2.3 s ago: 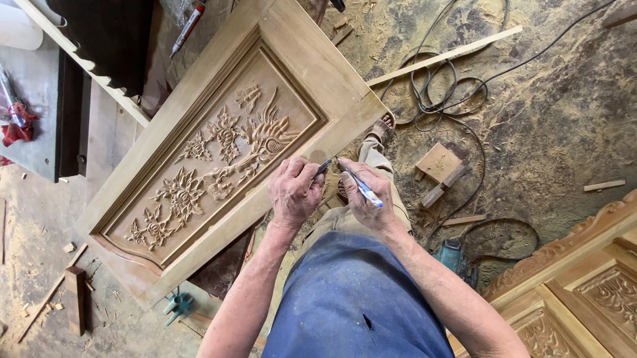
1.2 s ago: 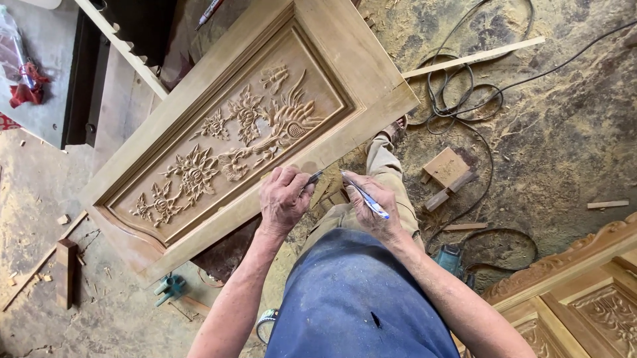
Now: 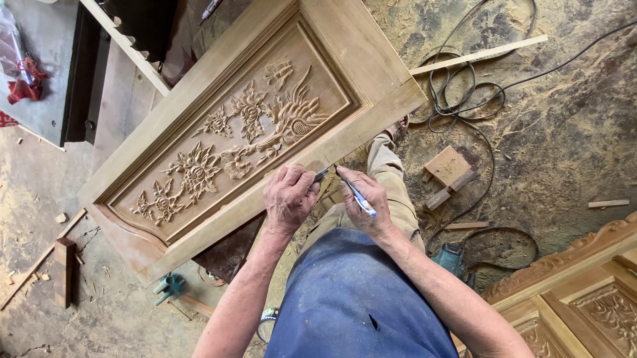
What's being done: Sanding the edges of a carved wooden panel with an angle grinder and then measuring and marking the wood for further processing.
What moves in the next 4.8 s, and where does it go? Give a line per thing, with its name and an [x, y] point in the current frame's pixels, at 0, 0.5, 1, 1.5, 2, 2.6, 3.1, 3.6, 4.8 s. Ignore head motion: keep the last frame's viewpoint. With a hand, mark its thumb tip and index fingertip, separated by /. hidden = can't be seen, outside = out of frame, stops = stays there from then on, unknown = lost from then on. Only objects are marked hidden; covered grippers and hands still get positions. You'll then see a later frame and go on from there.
blue and white ballpoint pen: [357, 195] [365, 193] [382, 199] [395, 189] [392, 180] [389, 177] [366, 188] [271, 239] [185, 327]
metal try square: [320, 175] [320, 175] [326, 172] [354, 154] [354, 154] [353, 153] [340, 174] hidden [183, 267]
left hand: [319, 179]/[313, 180] [319, 179]/[313, 181] [325, 174]/[319, 179] [351, 158]/[343, 163] [350, 160]/[344, 162] [350, 160]/[344, 162] [341, 186]/[338, 191] [231, 278]/[227, 259] [178, 323]/[183, 319]
right hand: [340, 183]/[334, 171] [348, 180]/[342, 168] [361, 182]/[355, 169] [377, 170]/[374, 156] [375, 165]/[374, 150] [372, 163]/[370, 149] [341, 188]/[345, 156] [280, 264]/[285, 270] [185, 263]/[179, 263]

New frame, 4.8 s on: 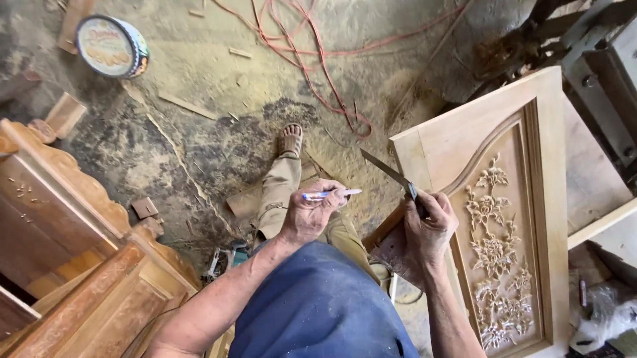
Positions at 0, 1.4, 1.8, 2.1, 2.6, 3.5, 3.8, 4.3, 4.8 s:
blue and white ballpoint pen: [331, 194] [366, 188] [363, 185] [367, 187] [346, 182] [387, 106] [360, 156] [377, 171] [384, 177]
metal try square: [396, 177] [396, 177] [397, 175] [397, 175] [402, 198] [416, 181] [414, 178] stops
left hand: [345, 192]/[345, 194] [377, 185]/[382, 177] [373, 184]/[379, 177] [378, 186]/[384, 178] [353, 176]/[361, 179] [404, 108]/[400, 126] [361, 138]/[372, 151] [380, 169]/[384, 168] [385, 176]/[388, 170]
right hand: [410, 197]/[413, 191] [412, 196]/[416, 190] [413, 195]/[416, 190] [412, 195]/[414, 190] [418, 221]/[421, 216] [429, 199]/[434, 195] stops

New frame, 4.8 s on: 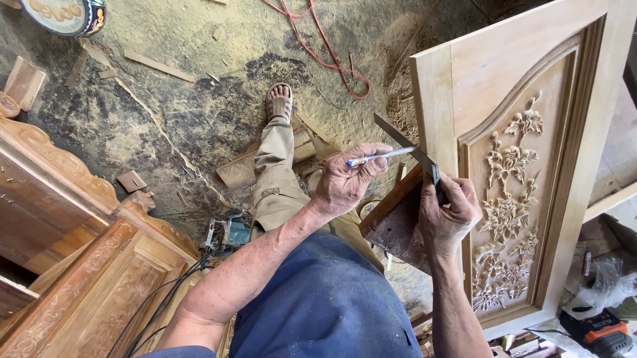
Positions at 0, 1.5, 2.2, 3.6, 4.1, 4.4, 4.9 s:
carved wooden door panel: [513, 191] [513, 191] [513, 191] [475, 219] [471, 251] [440, 248] [554, 328]
blue and white ballpoint pen: [380, 156] [352, 189] [375, 225] [468, 39] outside outside outside
metal try square: [413, 150] [416, 155] [428, 225] [492, 48] outside outside outside
left hand: [382, 155]/[385, 147] [357, 190]/[369, 192] [388, 233]/[383, 218] [484, 76]/[437, 40] [420, 8]/[376, 10] outside outside
right hand: [430, 179]/[437, 171] [431, 185]/[432, 180] [463, 264]/[456, 246] [417, 313]/[452, 317] [440, 338]/[442, 332] unknown

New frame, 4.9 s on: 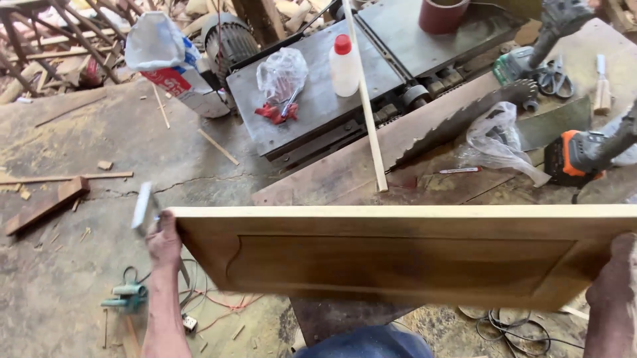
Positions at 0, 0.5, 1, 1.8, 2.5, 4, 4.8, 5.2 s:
carved wooden door panel: [398, 257] [389, 286] [301, 245] stops
blue and white ballpoint pen: [180, 248] [223, 238] [229, 247] [242, 268] [222, 275] [239, 213] [262, 218] [262, 216]
metal try square: [146, 209] [252, 208] [338, 207] [306, 202] stops
left hand: [168, 212]/[178, 223] [233, 232]/[231, 254] [340, 205]/[336, 204] [237, 266]/[246, 272] [226, 282]/[227, 285] [243, 225]/[249, 224] [267, 230]/[271, 228] [267, 229]/[271, 230]
right hand: [626, 233]/[620, 230] [540, 238]/[556, 256] [457, 284]/[476, 270] [260, 316]/[254, 328] [244, 315]/[243, 308] [301, 271]/[293, 279] [292, 263]/[287, 270] [291, 262]/[287, 267]

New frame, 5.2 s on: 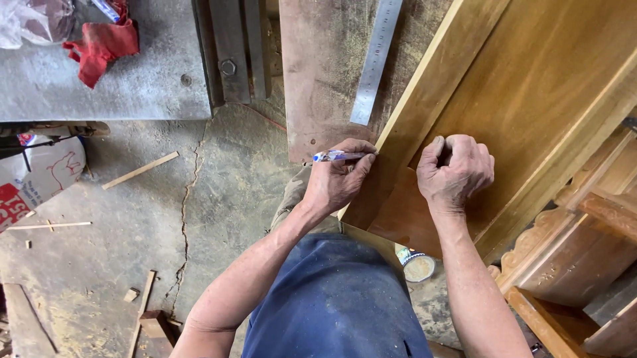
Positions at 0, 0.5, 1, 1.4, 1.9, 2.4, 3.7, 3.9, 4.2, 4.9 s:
blue and white ballpoint pen: [341, 156] [342, 157] [344, 154] [340, 163] [343, 164] [328, 193] outside outside outside outside
left hand: [371, 156]/[375, 151] [372, 158]/[375, 153] [376, 157]/[380, 153] [370, 166]/[374, 162] [370, 163]/[373, 161] [357, 193]/[357, 187] outside outside outside outside
right hand: [439, 139]/[444, 148] [439, 141]/[443, 150] [440, 141]/[443, 150] [439, 141]/[443, 151] [440, 140]/[443, 152] [438, 138]/[443, 149] outside/[529, 8] outside/[532, 1] [530, 11]/[531, 18] [534, 11]/[533, 24]

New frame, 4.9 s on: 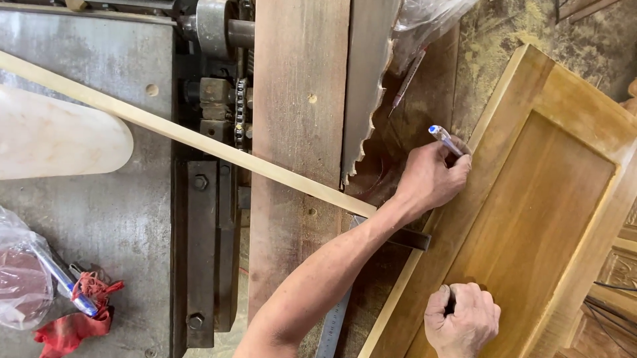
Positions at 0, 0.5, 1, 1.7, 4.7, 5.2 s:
carved wooden door panel: [518, 244] [518, 244] [518, 244] [518, 244] outside hidden
blue and white ballpoint pen: [448, 142] [460, 135] [503, 77] [480, 148] [336, 332] hidden
left hand: [463, 159]/[468, 166] [471, 151]/[474, 158] [500, 103]/[496, 112] [467, 167]/[465, 173] unknown
right hand: [449, 289]/[450, 298] [446, 288]/[447, 297] [442, 290]/[444, 295] [440, 293]/[443, 305] outside unknown

